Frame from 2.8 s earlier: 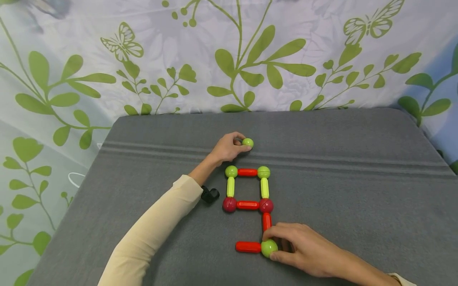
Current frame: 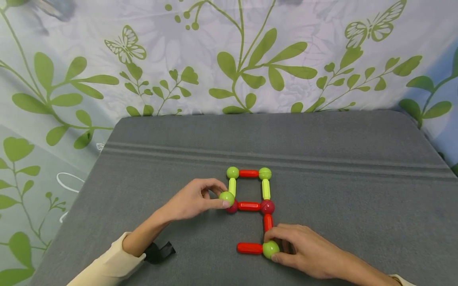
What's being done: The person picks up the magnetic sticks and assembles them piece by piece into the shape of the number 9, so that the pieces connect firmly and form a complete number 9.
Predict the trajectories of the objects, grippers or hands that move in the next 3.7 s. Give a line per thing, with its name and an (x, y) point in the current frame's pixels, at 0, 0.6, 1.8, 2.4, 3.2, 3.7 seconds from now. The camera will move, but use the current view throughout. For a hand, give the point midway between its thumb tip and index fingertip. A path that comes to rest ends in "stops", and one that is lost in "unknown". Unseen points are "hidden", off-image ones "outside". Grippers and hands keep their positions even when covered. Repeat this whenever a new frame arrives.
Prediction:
green magnetic ball: (226, 199) (226, 222) (228, 243) stops
left hand: (230, 200) (230, 224) (232, 247) (234, 249) stops

